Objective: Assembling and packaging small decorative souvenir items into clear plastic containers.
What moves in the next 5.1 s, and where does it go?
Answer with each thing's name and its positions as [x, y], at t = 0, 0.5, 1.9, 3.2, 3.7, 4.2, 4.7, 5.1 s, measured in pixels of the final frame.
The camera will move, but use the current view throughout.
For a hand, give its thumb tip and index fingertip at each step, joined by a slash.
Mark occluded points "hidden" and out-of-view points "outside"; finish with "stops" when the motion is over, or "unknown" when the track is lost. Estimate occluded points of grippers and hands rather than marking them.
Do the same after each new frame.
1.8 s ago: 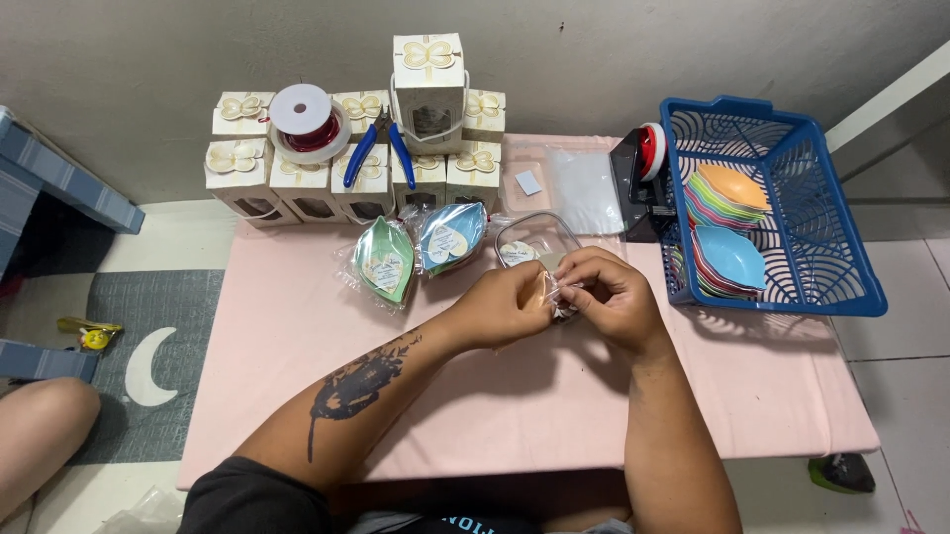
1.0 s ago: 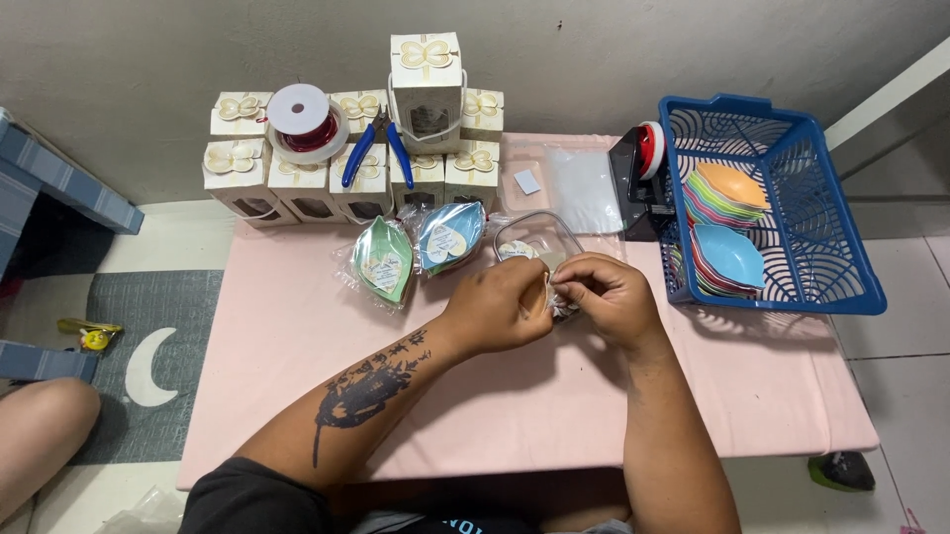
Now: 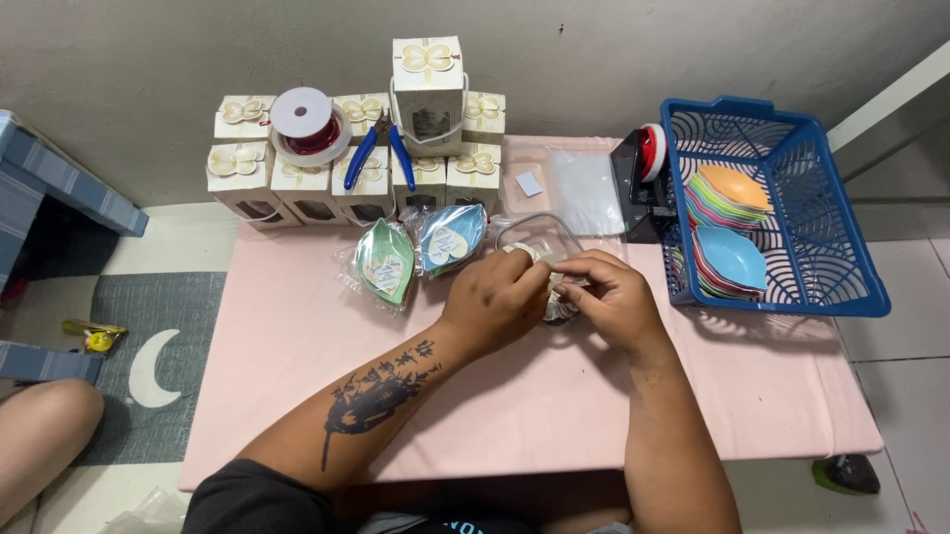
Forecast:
orange leaf-shaped dish in clear plastic bag: [537, 288] [535, 293] [516, 325] [510, 335] [508, 335] [506, 328] [521, 311] [535, 296]
left hand: [543, 287]/[537, 277] [539, 286]/[540, 266] [552, 305]/[546, 308] [550, 320]/[545, 319] [541, 324]/[539, 312] [541, 322]/[534, 307] [544, 288]/[545, 285] [555, 294]/[560, 278]
right hand: [558, 285]/[557, 265] [559, 278]/[556, 272] [586, 267]/[578, 266] [552, 309]/[553, 304] [551, 296]/[547, 290] [554, 299]/[553, 298] [565, 283]/[565, 284] [572, 292]/[577, 291]

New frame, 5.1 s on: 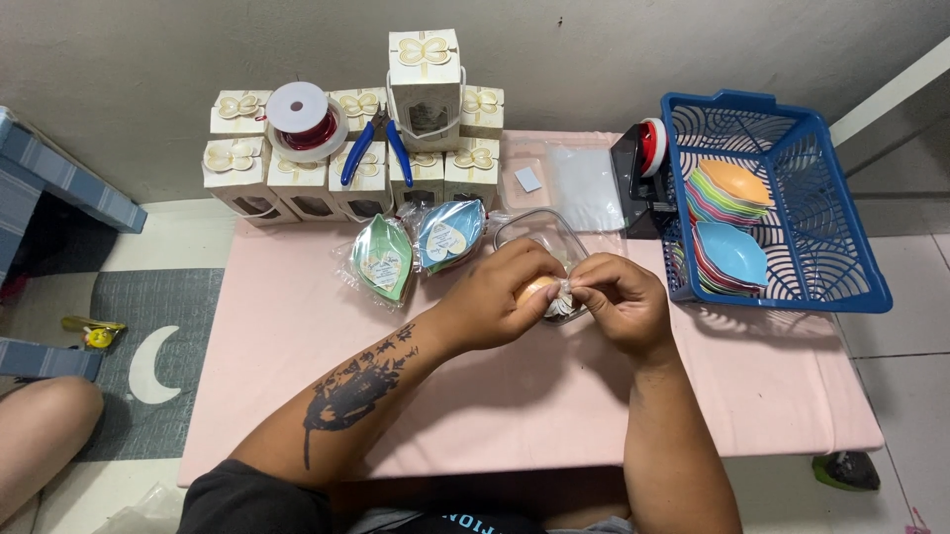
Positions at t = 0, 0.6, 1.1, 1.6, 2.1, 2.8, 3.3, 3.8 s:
orange leaf-shaped dish in clear plastic bag: [534, 292] [538, 287] [540, 281] [539, 282] [512, 329] [521, 312] [524, 326] [527, 340]
left hand: [554, 290]/[559, 274] [563, 297]/[566, 275] [552, 271]/[548, 261] [560, 295]/[555, 260] [547, 318]/[542, 302] [545, 302]/[544, 294] [540, 313]/[546, 301] [562, 317]/[560, 323]
right hand: [572, 289]/[576, 288] [575, 276]/[574, 259] [574, 264]/[571, 260] [572, 284]/[570, 279] [554, 305]/[551, 301] [559, 290]/[556, 283] [550, 303]/[553, 304] [571, 276]/[584, 305]

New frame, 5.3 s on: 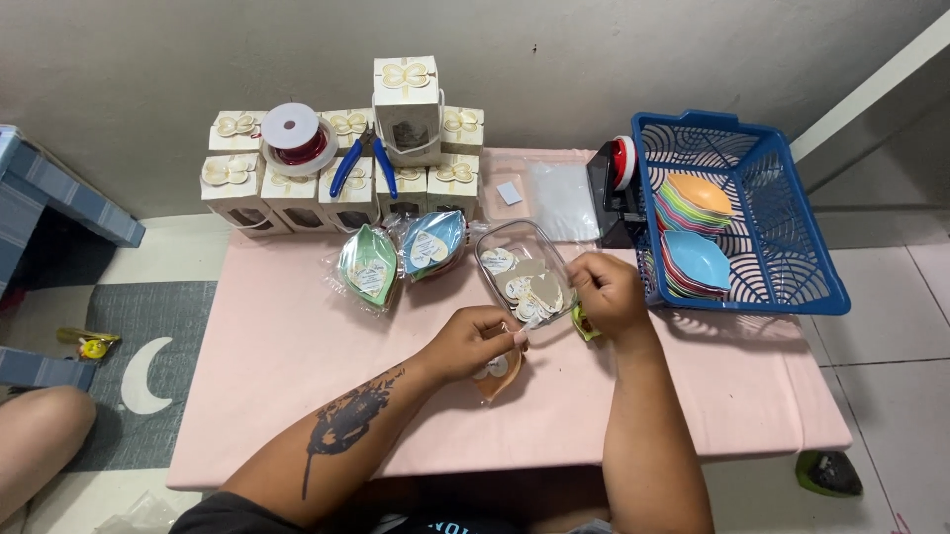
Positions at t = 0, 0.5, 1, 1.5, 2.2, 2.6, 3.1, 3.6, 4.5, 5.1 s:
right hand: [568, 261]/[566, 281] [597, 266]/[594, 259] [620, 303]/[603, 298] [607, 307]/[607, 304] [599, 317]/[598, 309] [606, 307]/[604, 302] [599, 314]/[596, 306] [602, 321]/[598, 314] [601, 316]/[598, 308] [567, 308]/[567, 298]

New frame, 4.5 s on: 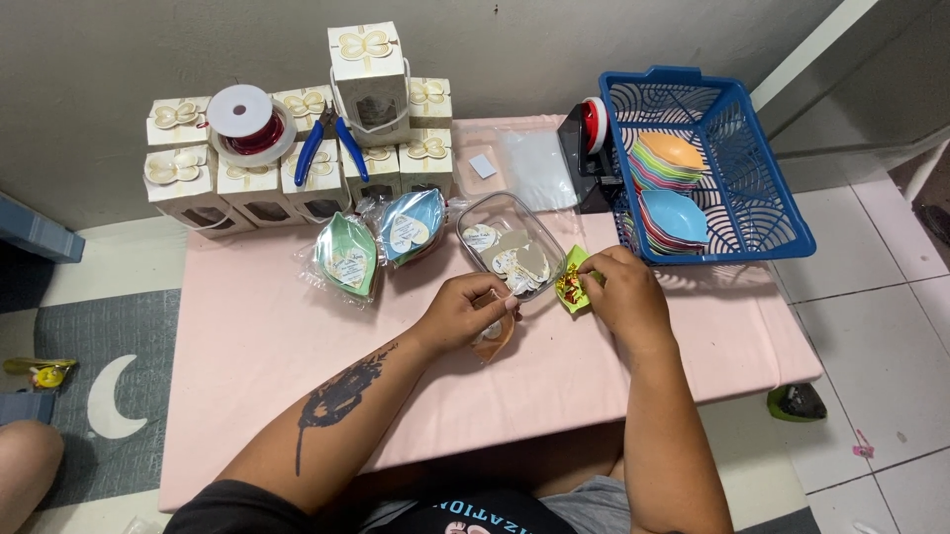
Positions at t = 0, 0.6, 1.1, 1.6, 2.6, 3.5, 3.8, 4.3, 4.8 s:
orange leaf-shaped dish in clear plastic bag: [493, 331] [492, 330] [485, 315] [485, 318] [483, 326] [487, 310] [486, 306] [486, 301] [485, 295]
small red twist tie: hidden [546, 281] [497, 275] [500, 277] [506, 302] [513, 289] [511, 283] [501, 278] [508, 274]
left hand: [518, 304]/[513, 306] [517, 302]/[514, 304] [496, 278]/[496, 279] [498, 279]/[499, 280] [507, 307]/[503, 308] [505, 298]/[506, 294] [505, 290]/[505, 288] [496, 278]/[495, 278] [503, 281]/[512, 273]
right hand: [586, 282]/[582, 275] [553, 278]/[554, 269] [500, 274]/[496, 268] [503, 276]/[499, 269] [511, 306]/[503, 297] [517, 293]/[518, 282] [510, 287]/[513, 279] [503, 281]/[507, 277] [510, 274]/[514, 272]

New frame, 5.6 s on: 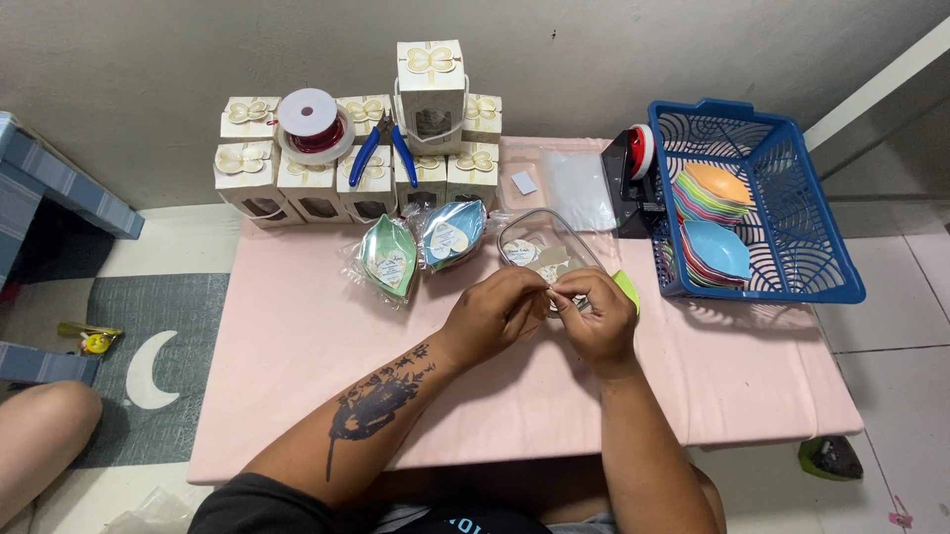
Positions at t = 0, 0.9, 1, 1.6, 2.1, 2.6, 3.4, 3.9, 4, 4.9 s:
orange leaf-shaped dish in clear plastic bag: [527, 314] [522, 336] [521, 336] [519, 334] [517, 334] [521, 341] [520, 349] [520, 319] stops
right hand: [550, 285]/[557, 290] [543, 293]/[548, 289] [542, 294]/[547, 286] [549, 288]/[548, 284] [546, 292]/[546, 288] [549, 295]/[553, 271] [550, 299]/[550, 278] [548, 295]/[547, 290] stops

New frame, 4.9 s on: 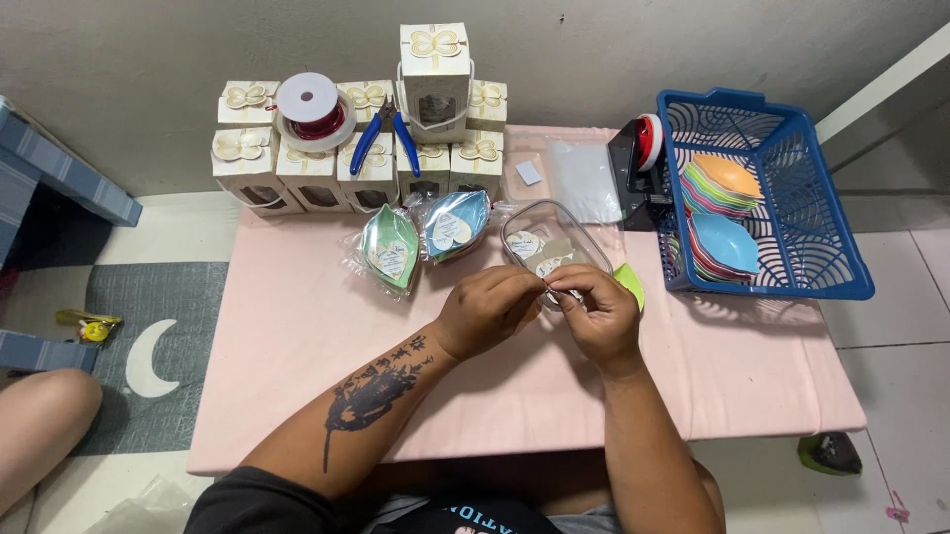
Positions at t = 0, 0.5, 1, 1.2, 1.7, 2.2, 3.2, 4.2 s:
orange leaf-shaped dish in clear plastic bag: [524, 313] [523, 321] [521, 328] [521, 325] [522, 331] [521, 332] [523, 317] [532, 301]
left hand: [539, 286]/[546, 285] [541, 290]/[545, 289] [537, 289]/[542, 281] [539, 285]/[546, 279] [539, 284]/[545, 278] [539, 287]/[543, 278] [538, 298]/[540, 283] [525, 266]/[526, 260]
right hand: [553, 287]/[553, 288] [551, 293]/[555, 292] [549, 292]/[556, 293] [552, 286]/[555, 289] [555, 280]/[556, 277] [553, 287]/[555, 281] [548, 290]/[552, 277] [559, 290]/[568, 256]

